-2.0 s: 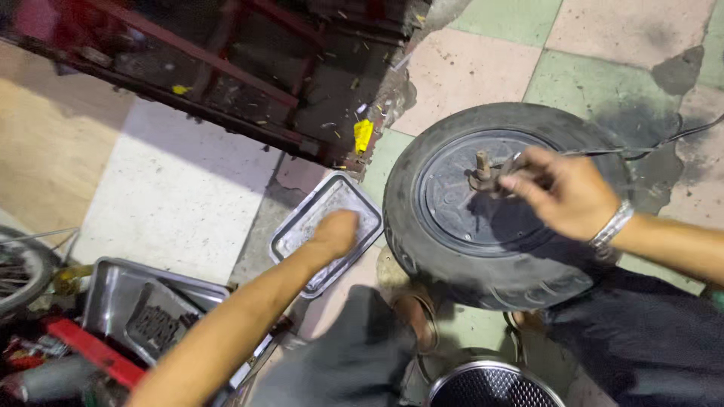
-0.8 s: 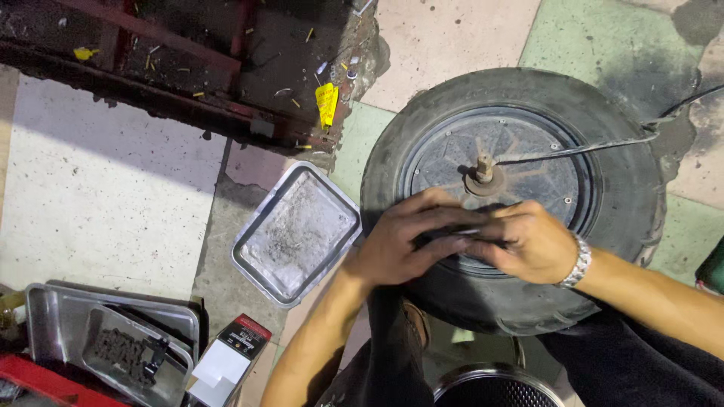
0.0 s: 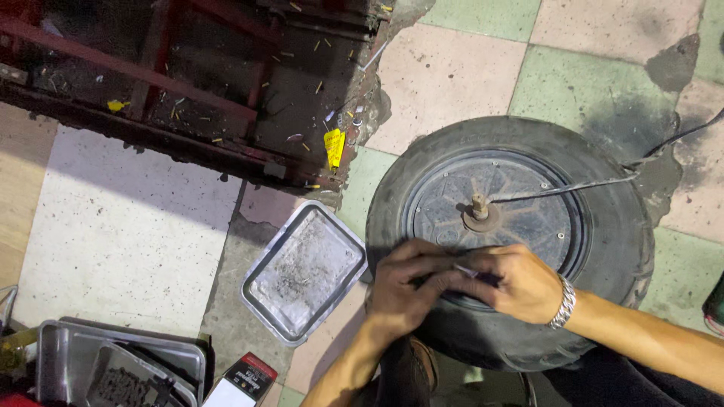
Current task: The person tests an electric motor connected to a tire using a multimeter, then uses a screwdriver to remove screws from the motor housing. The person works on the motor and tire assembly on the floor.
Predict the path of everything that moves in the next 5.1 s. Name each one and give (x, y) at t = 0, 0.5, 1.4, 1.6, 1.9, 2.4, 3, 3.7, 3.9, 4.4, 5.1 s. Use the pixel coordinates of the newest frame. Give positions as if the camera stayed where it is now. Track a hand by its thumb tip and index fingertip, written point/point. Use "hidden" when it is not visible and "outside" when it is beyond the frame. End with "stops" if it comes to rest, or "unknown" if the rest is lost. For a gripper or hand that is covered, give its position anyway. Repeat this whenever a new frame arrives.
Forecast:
metal L-shaped hex key: (465, 270) (464, 279) (460, 274) (462, 270) (457, 252) (482, 233) (429, 223) (407, 228) (407, 231) (411, 231) (417, 233)
left hand: (458, 280)/(454, 264) (466, 289)/(454, 275) (459, 285)/(454, 265) (465, 276)/(444, 260) (456, 298)/(449, 270) (455, 291)/(447, 274) (346, 248)/(335, 237) (402, 209)/(407, 204) (399, 228)/(414, 217) (393, 223)/(417, 213) (418, 240)/(419, 224)
right hand: (462, 287)/(459, 273) (471, 294)/(460, 275) (467, 289)/(460, 275) (469, 284)/(458, 271) (474, 277)/(467, 261) (487, 248)/(483, 230) (433, 237)/(435, 227) (429, 249)/(418, 243) (424, 247)/(416, 240) (425, 249)/(423, 249) (431, 249)/(423, 245)

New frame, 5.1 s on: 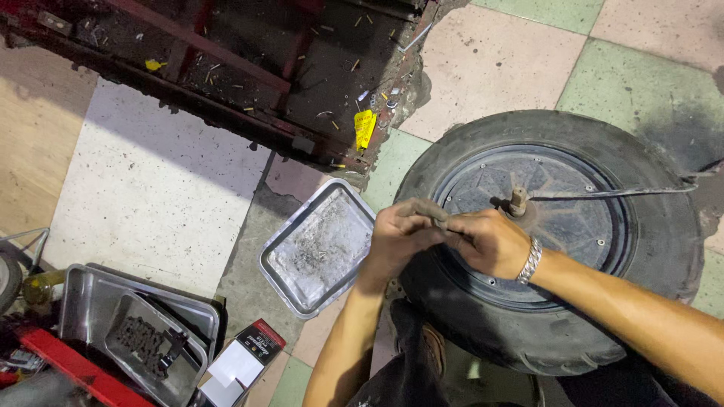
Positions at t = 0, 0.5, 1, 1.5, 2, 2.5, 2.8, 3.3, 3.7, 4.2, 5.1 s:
metal L-shaped hex key: (439, 224) (427, 216) (441, 222) (430, 216) (427, 221) (430, 224) (435, 222) (441, 222) (431, 220) (464, 203) (493, 154)
left hand: (441, 230)/(443, 215) (424, 197)/(442, 202) (449, 228)/(453, 219) (418, 209)/(439, 200) (430, 200)/(449, 198) (448, 233)/(450, 225) (428, 219)/(448, 213) (427, 218)/(445, 214) (447, 224)/(436, 211) (462, 252)/(453, 231) (363, 246)/(351, 239)
right hand: (451, 242)/(444, 236) (451, 243)/(441, 237) (449, 239)/(438, 231) (448, 237)/(442, 233) (457, 244)/(444, 235) (458, 246)/(437, 225) (456, 243)/(443, 235) (451, 238)/(437, 227) (446, 236)/(438, 225) (464, 222)/(464, 202) (489, 171)/(497, 158)

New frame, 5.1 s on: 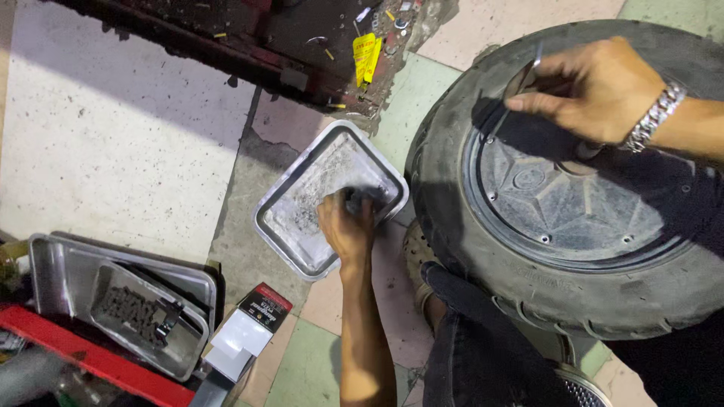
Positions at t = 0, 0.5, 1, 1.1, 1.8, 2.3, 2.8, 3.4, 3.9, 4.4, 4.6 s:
metal L-shaped hex key: (523, 86) (496, 88) (494, 78) (489, 86) (497, 90) (518, 102) (509, 103) (493, 95) (492, 88) (504, 88) (509, 89)
left hand: (366, 198)/(352, 191) (472, 92)/(460, 71) (508, 58)/(494, 49) (485, 54)/(500, 50) (503, 56)/(509, 76) (512, 95)/(513, 90) (521, 110)/(511, 101) (498, 68)/(518, 71) (502, 86)/(497, 69) (524, 97)/(507, 74) (540, 85)/(511, 72)
right hand: (517, 106)/(525, 90) (497, 101)/(499, 87) (500, 117)/(505, 105) (497, 122)/(500, 109) (500, 121)/(511, 121) (496, 135)/(506, 133) (490, 139)/(504, 122) (494, 125)/(494, 121) (492, 128)/(498, 121) (516, 114)/(532, 114) (509, 120)/(541, 113)

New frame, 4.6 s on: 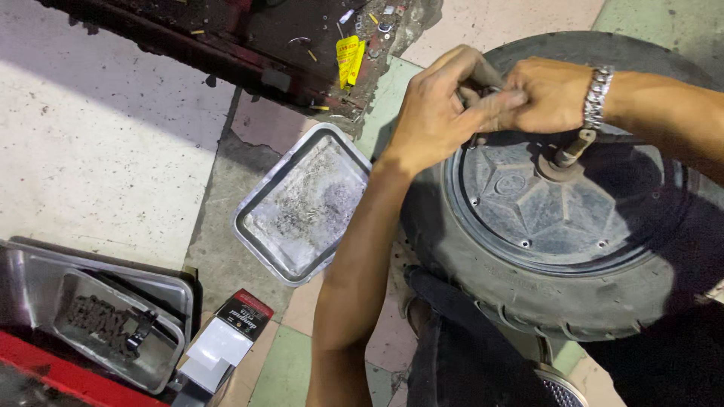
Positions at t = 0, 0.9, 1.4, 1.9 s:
metal L-shaped hex key: (489, 95) (483, 97) (475, 113) (474, 107)
left hand: (518, 93)/(491, 80) (510, 96)/(509, 80) (472, 96)/(491, 82) (472, 89)/(492, 80)
right hand: (489, 125)/(519, 119) (474, 132)/(482, 122) (472, 134)/(485, 132) (476, 135)/(487, 136)

